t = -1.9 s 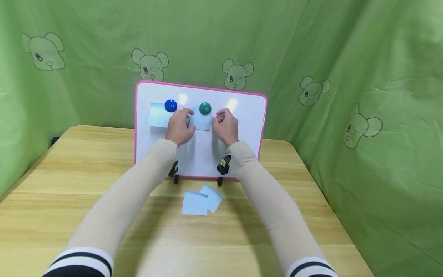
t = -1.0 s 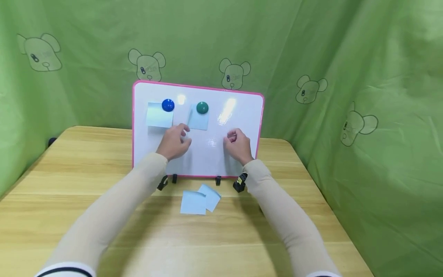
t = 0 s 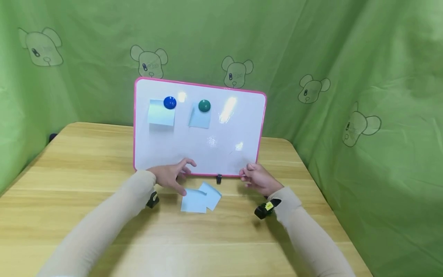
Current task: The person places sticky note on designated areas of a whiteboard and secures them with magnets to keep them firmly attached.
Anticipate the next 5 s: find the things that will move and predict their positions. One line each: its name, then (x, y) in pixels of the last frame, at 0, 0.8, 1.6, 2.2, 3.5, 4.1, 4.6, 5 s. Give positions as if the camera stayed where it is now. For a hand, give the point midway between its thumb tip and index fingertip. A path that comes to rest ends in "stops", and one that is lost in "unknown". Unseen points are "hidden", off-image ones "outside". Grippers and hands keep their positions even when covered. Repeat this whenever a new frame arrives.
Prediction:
light blue sticky note: (194, 202) (194, 202) (195, 202) (196, 202) (195, 198) (199, 193) (202, 189) (203, 187)
left hand: (202, 178) (199, 186) (198, 201) (200, 202) (199, 193) (205, 186) (208, 183) (209, 181)
right hand: (256, 170) (275, 188) (274, 198) (276, 196) (280, 192) (275, 188) (274, 184) (275, 181)

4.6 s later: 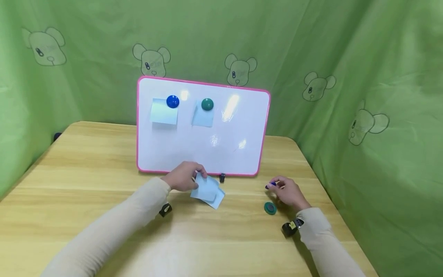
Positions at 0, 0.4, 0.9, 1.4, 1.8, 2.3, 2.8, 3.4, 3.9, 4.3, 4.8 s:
light blue sticky note: (205, 189) (206, 186) (210, 180) (215, 175) (216, 172) (218, 168) (219, 165) (222, 161) (226, 155) (227, 151) (229, 147)
round blue magnet: (271, 185) (270, 185) (267, 180) (266, 176) (265, 174) (265, 170) (265, 165) (263, 160) (262, 155) (261, 151) (260, 145)
left hand: (211, 182) (212, 180) (217, 176) (220, 173) (221, 171) (223, 168) (226, 164) (229, 158) (232, 156) (233, 151) (235, 146)
right hand: (278, 184) (280, 181) (279, 177) (279, 174) (278, 172) (278, 168) (279, 163) (277, 158) (276, 153) (275, 148) (274, 144)

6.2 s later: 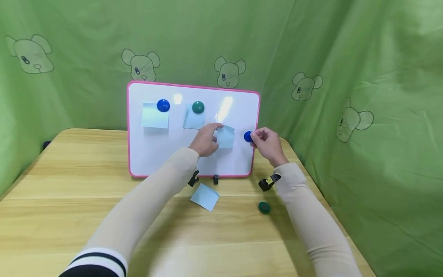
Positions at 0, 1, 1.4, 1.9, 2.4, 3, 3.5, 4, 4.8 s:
light blue sticky note: (224, 137) (228, 133) (229, 130) (228, 127) (230, 125) (230, 123) stops
round blue magnet: (249, 136) (244, 129) (241, 124) (236, 121) (237, 116) (238, 115) (237, 112) stops
left hand: (231, 135) (234, 132) (235, 129) (236, 127) (235, 124) stops
right hand: (263, 134) (257, 128) (254, 123) (250, 118) (250, 114) (251, 112) stops

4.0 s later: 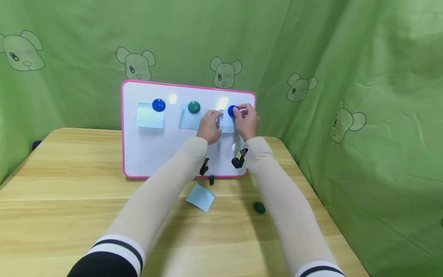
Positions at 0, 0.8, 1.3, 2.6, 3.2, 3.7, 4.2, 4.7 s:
left hand: (233, 122) (233, 122) (233, 122) (226, 139) (217, 156) (214, 167) (213, 182) (211, 191)
right hand: (247, 109) (248, 111) (248, 112) (256, 135) (258, 156) (263, 174) (266, 194) (266, 200)

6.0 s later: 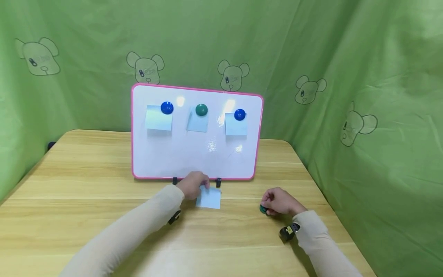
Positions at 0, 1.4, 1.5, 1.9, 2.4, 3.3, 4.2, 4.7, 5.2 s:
light blue sticky note: (209, 198) (207, 181) (207, 180) (204, 177) (199, 173) (190, 167) (178, 165) (173, 163) (170, 163)
round green magnet: (264, 208) (262, 192) (261, 191) (256, 186) (253, 177) (235, 167) (222, 160) (213, 157) (208, 157)
left hand: (212, 190) (215, 177) (214, 176) (211, 174) (205, 170) (195, 165) (184, 162) (178, 162) (175, 161)
right hand: (273, 202) (270, 189) (269, 187) (265, 184) (261, 175) (245, 166) (232, 158) (224, 156) (218, 156)

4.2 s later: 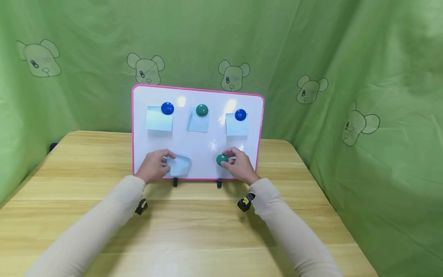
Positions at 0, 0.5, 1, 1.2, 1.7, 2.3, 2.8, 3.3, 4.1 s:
light blue sticky note: (179, 165) (173, 164) (170, 164) (169, 162) (166, 161) (163, 159) stops
round green magnet: (222, 160) (214, 158) (209, 157) (207, 157) (201, 155) (192, 153) (187, 152) (181, 152) (171, 152)
left hand: (184, 163) (178, 162) (175, 162) (174, 161) (172, 160) (169, 159) stops
right hand: (232, 158) (224, 156) (219, 156) (217, 156) (211, 154) (204, 151) (199, 152) (194, 152) (185, 152)

